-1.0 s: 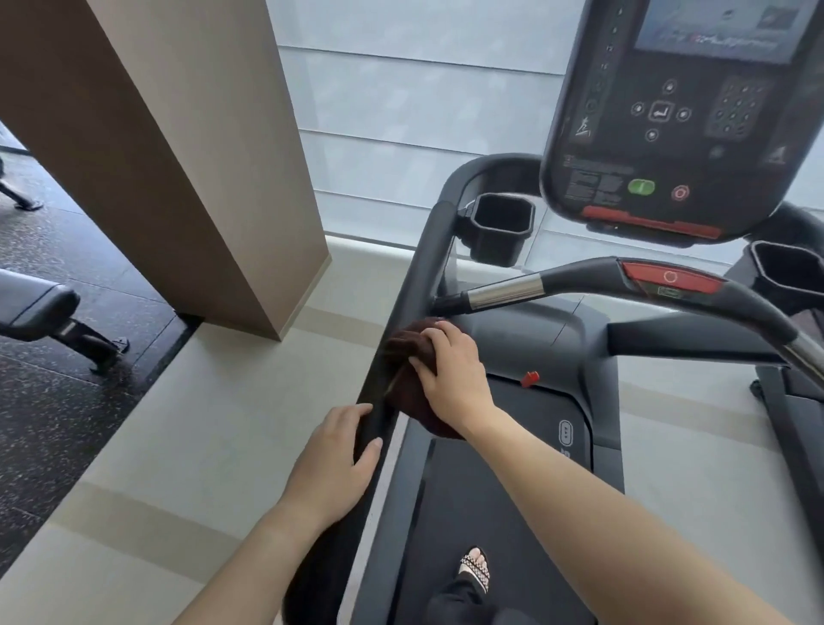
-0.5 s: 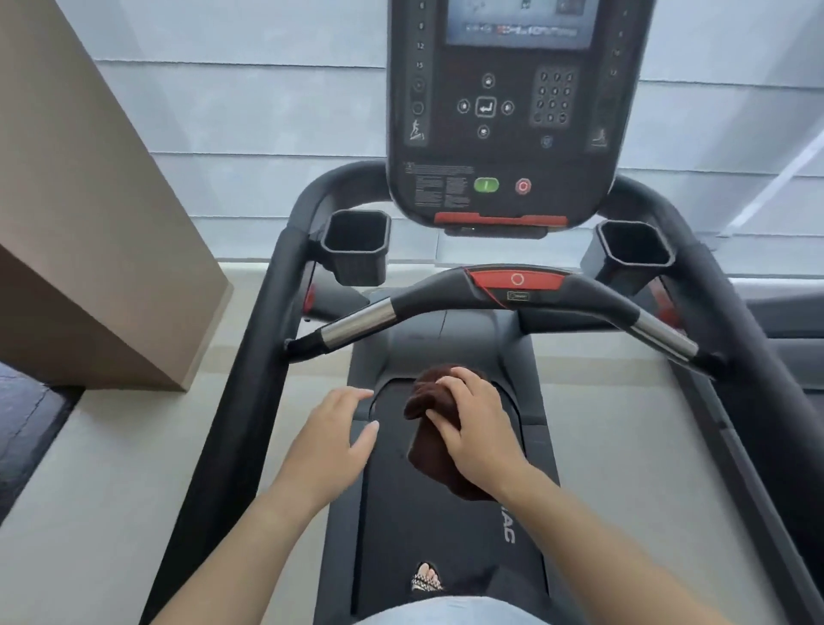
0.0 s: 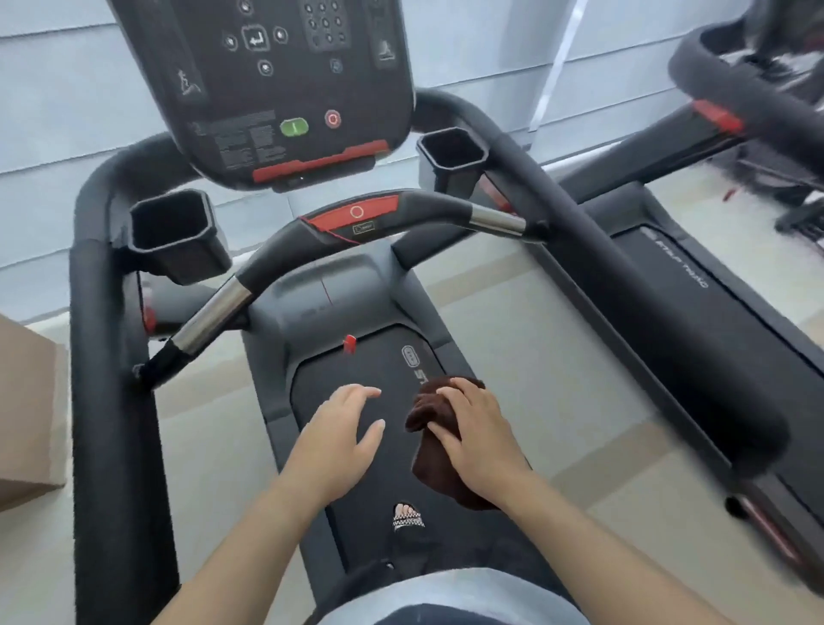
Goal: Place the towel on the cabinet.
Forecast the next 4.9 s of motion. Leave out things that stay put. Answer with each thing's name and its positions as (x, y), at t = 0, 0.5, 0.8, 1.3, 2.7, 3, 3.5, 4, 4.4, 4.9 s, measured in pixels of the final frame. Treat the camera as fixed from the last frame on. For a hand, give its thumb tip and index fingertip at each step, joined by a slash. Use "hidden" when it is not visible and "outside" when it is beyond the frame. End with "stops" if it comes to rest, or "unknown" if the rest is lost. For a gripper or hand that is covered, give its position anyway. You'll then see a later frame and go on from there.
dark brown towel: (445, 443) (558, 605) outside outside hidden hidden hidden hidden hidden hidden
left hand: (381, 416)/(381, 386) (537, 552)/(546, 508) outside outside unknown
right hand: (431, 419)/(437, 389) (555, 564)/(575, 533) outside outside unknown

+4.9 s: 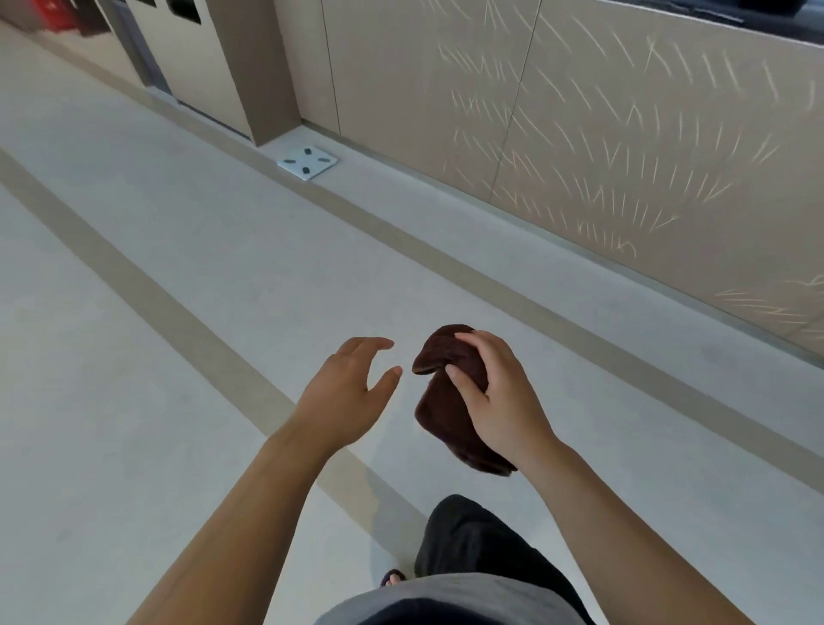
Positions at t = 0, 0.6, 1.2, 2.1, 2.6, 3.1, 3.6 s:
dark brown towel: (453, 398) (390, 151) (286, 65) (200, 8) outside outside outside
left hand: (398, 365)/(394, 338) (350, 143)/(347, 136) (256, 59)/(254, 58) outside outside outside outside
right hand: (449, 364)/(453, 335) (383, 130)/(384, 121) (278, 51)/(280, 47) outside outside outside outside

